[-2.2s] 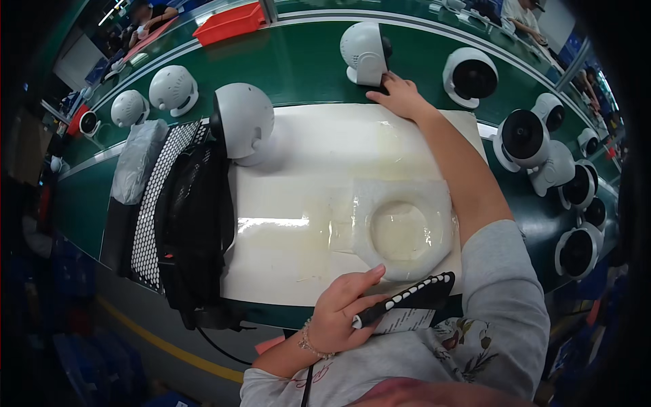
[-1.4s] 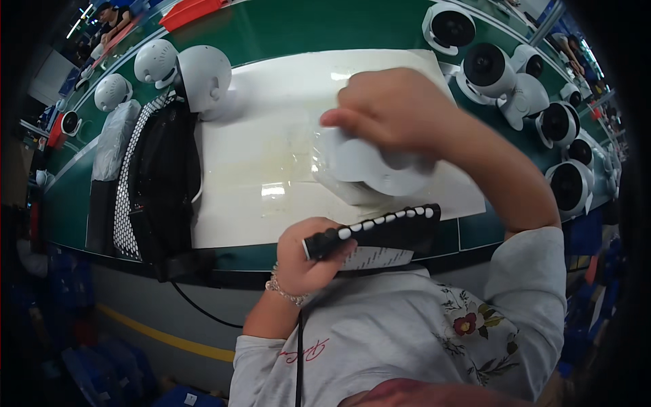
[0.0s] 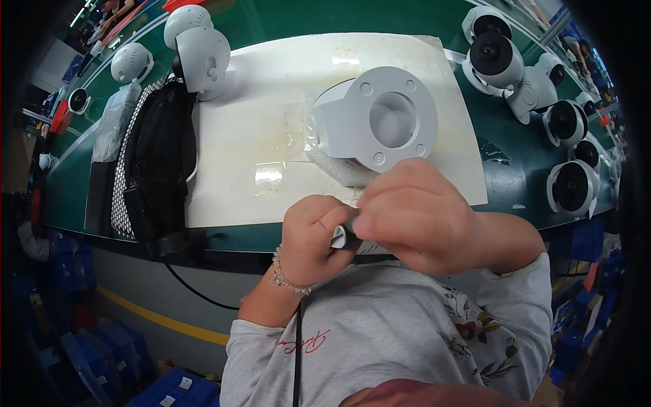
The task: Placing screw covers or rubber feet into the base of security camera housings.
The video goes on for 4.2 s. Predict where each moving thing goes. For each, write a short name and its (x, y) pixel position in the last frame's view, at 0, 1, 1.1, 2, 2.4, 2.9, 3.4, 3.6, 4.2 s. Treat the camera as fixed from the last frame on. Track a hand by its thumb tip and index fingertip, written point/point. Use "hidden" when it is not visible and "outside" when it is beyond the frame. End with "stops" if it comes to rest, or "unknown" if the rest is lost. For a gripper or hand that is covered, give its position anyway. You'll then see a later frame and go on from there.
white round camera housing: (374, 120) (377, 122) (378, 122) (357, 125) (362, 115) (373, 118) stops
black sheet of rubber feet: (351, 238) (391, 212) (391, 210) (382, 209) (381, 208) (379, 210) (391, 207) (387, 204) (388, 202)
black rubber foot: hidden (413, 61) (409, 67) (365, 93) stops
black rubber foot: hidden (431, 24) (431, 30) (355, 64) (379, 161) (379, 159) (421, 143) (416, 151) (416, 148)
left hand: (355, 232)/(360, 216) (367, 208)/(358, 193) (366, 207)/(356, 193) (367, 203)/(349, 195) (364, 203)/(364, 184) (356, 206)/(363, 195) (356, 206)/(359, 194) (355, 204)/(356, 187) (356, 200)/(359, 188)
right hand: (376, 233)/(361, 224) (425, 92)/(433, 21) (428, 96)/(434, 26) (398, 113)/(369, 71) (397, 160)/(393, 156) (395, 182)/(389, 154) (429, 146)/(426, 139) (427, 150)/(425, 144) (450, 165)/(431, 144)

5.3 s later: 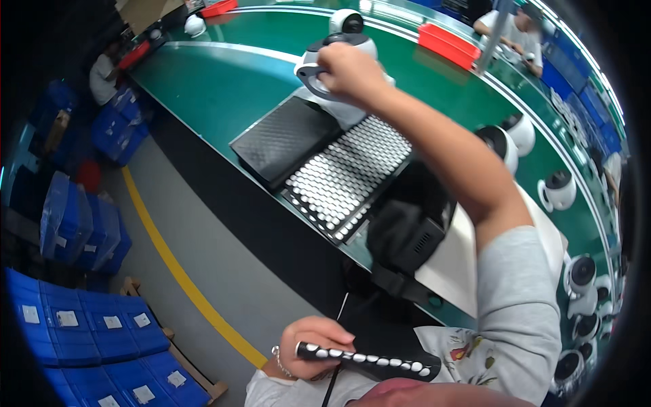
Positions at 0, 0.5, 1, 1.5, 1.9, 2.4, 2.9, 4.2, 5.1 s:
white round camera housing: (339, 63) (283, 65) (293, 63) stops
white round camera housing: (557, 190) (557, 190) (557, 190) (572, 203) (564, 271) (549, 292) stops
black sheet of rubber feet: (371, 354) (325, 313) (424, 333) (492, 321) (513, 323) (512, 331) (495, 331) (499, 340) (502, 347)
left hand: (341, 359)/(342, 351) (300, 321)/(303, 315) (396, 338)/(388, 323) (483, 324)/(474, 301) (506, 318)/(506, 300) (503, 327)/(507, 313) (484, 333)/(486, 320) (485, 341)/(488, 331) (484, 348)/(488, 343)
right hand: (322, 74)/(325, 67) (260, 103)/(273, 94) (550, 213)/(543, 199) (556, 212)/(560, 209) (582, 278)/(578, 269) (544, 347)/(558, 319) (542, 223)/(541, 214) (507, 350)/(528, 328) (514, 353)/(533, 347)

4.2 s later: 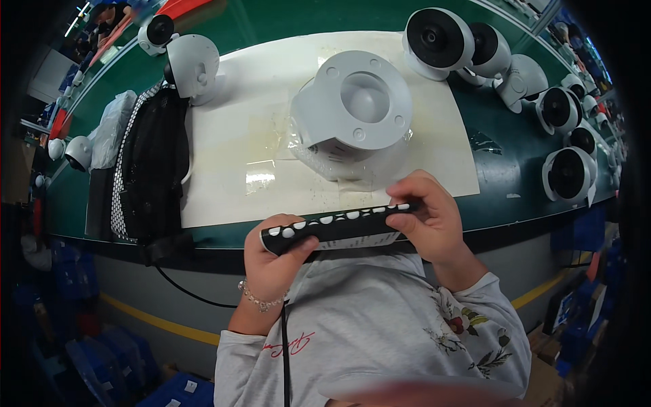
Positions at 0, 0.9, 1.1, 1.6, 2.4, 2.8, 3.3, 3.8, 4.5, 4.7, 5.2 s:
white round camera housing: (352, 105) (352, 105) (352, 105) (352, 105) (351, 112) (346, 116) (351, 110) stops
black sheet of rubber feet: (341, 226) (345, 237) (350, 231) (362, 223) (372, 204) (375, 204) (368, 203) (359, 203) (370, 199) (369, 197) (370, 206)
black rubber foot: hidden hidden hidden hidden (379, 59) (338, 94) (339, 86) stops
black rubber foot: hidden (397, 209) (428, 191) (459, 24) (410, 17) (328, 14) (368, 130) (362, 151) stops
left hand: (314, 241)/(304, 227) (331, 247)/(320, 241) (331, 244)/(321, 236) (332, 233)/(335, 218) (339, 217)/(343, 190) (341, 217)/(346, 191) (341, 207)/(345, 182) (346, 198)/(345, 181) (342, 198)/(337, 181) (342, 198)/(337, 179) (344, 208)/(340, 191)
right hand: (383, 229)/(393, 176) (390, 231)/(402, 209) (395, 222)/(418, 198) (411, 105)/(456, 14) (399, 83)/(404, 7) (349, 85)/(334, 15) (381, 135)/(388, 130) (381, 169)/(382, 152) (408, 142)/(400, 131) (411, 164)/(406, 137) (377, 101)/(363, 60)

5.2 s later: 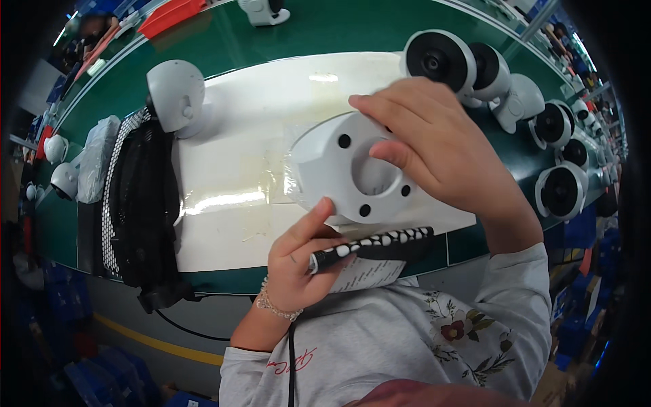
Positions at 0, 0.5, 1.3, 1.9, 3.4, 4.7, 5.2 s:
white round camera housing: (354, 166) (344, 0) (512, 49) stops
white round camera housing: (263, 10) (263, 10) outside (310, 71) (356, 169) (355, 170) (341, 177)
black sheet of rubber feet: (371, 252) (299, 270) (301, 271) (294, 267) (349, 278) (368, 251) (360, 252)
left hand: (345, 255)/(341, 240) (277, 282)/(264, 266) (282, 286)/(268, 273) (268, 269)/(256, 251) (328, 287)/(315, 281) (341, 253)/(337, 242) (345, 254)/(336, 242)
right hand: (383, 154)/(369, 105) (338, 24)/(338, 20) (304, 23)/(321, 12) outside/(387, 22) (400, 262)/(415, 261) (404, 159)/(393, 107) (381, 176)/(337, 139)

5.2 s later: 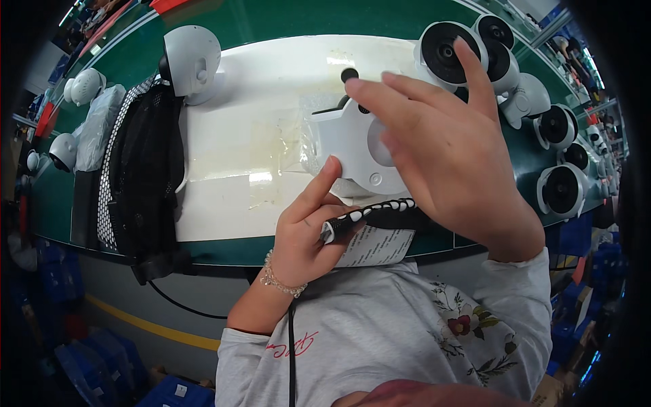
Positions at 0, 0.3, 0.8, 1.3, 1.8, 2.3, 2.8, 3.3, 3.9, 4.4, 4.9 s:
white round camera housing: (452, 54) (452, 54) (452, 54) (452, 54) (452, 54) (452, 54) (452, 54) (452, 53) (447, 95) (380, 124) (380, 124)
white round camera housing: (361, 142) (372, 136) (377, 135) (378, 136) (378, 137) (376, 141) outside outside stops
black sheet of rubber feet: (372, 224) (373, 222) (370, 223) (375, 222) (375, 219) (365, 232) (348, 244) (339, 242) (336, 244) (346, 241) (367, 224)
black rubber foot: (363, 108) (369, 104) (369, 104) (369, 104) (369, 104) (377, 115) hidden hidden hidden hidden hidden
black rubber foot: (349, 75) (388, 174) (377, 177) (373, 178) (373, 178) (382, 182) hidden hidden hidden hidden hidden
black rubber foot: hidden hidden hidden (413, 202) (415, 169) (423, 170) hidden hidden hidden hidden hidden
left hand: (356, 226)/(349, 212) (358, 222)/(351, 210) (358, 219)/(350, 211) (355, 221)/(344, 214) (355, 219)/(344, 213) (338, 237)/(334, 222) (318, 254)/(319, 238) (311, 251)/(312, 234) (310, 250)/(308, 232) (317, 245)/(319, 230) (338, 240)/(325, 229)
right hand: (405, 139)/(371, 94) (401, 177)/(403, 165) (397, 202)/(395, 182) (410, 201)/(414, 202) (426, 189)/(429, 170) (406, 119)/(393, 82) (336, 22)/(337, 17) (400, 83)/(407, 66) (475, 72)/(468, 57) (418, 98)/(412, 65) (414, 220)/(418, 194)

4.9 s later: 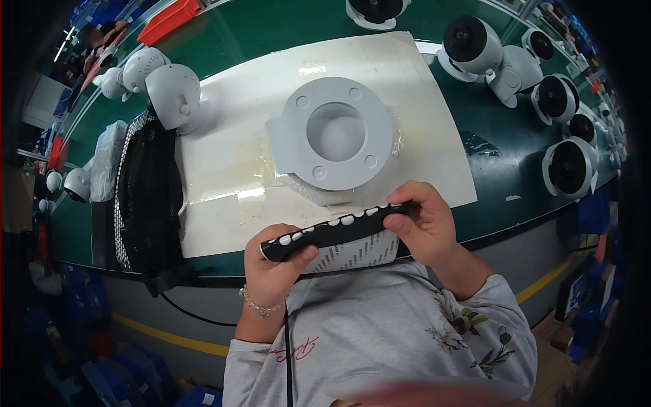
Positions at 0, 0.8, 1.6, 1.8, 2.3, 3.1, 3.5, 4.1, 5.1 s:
black sheet of rubber feet: (341, 232) (342, 236) (335, 243) (360, 234) (360, 225) (359, 227) (354, 227) (348, 226) (363, 226)
black rubber foot: hidden hidden hidden (370, 97) (356, 88) hidden hidden (363, 94) (363, 94)
black rubber foot: hidden hidden hidden (381, 58) (356, 75) (315, 106) stops
black rubber foot: hidden hidden (403, 224) (401, 6) (435, 95) (324, 54) (337, 175) stops
left hand: (317, 249)/(303, 240) (320, 252)/(304, 251) (324, 256)/(323, 240) (324, 246)/(324, 229) (325, 233)/(328, 217) (334, 231)/(324, 220) (336, 227)/(324, 215) (334, 225)/(323, 219) (341, 228)/(324, 220)
right hand: (388, 224)/(392, 196) (391, 223)/(395, 214) (383, 227)/(373, 200) (384, 105)/(400, 7) (388, 119)/(371, 41) (349, 136)/(314, 86) (344, 171)/(354, 163) (357, 198)/(350, 171) (390, 169)/(392, 159)

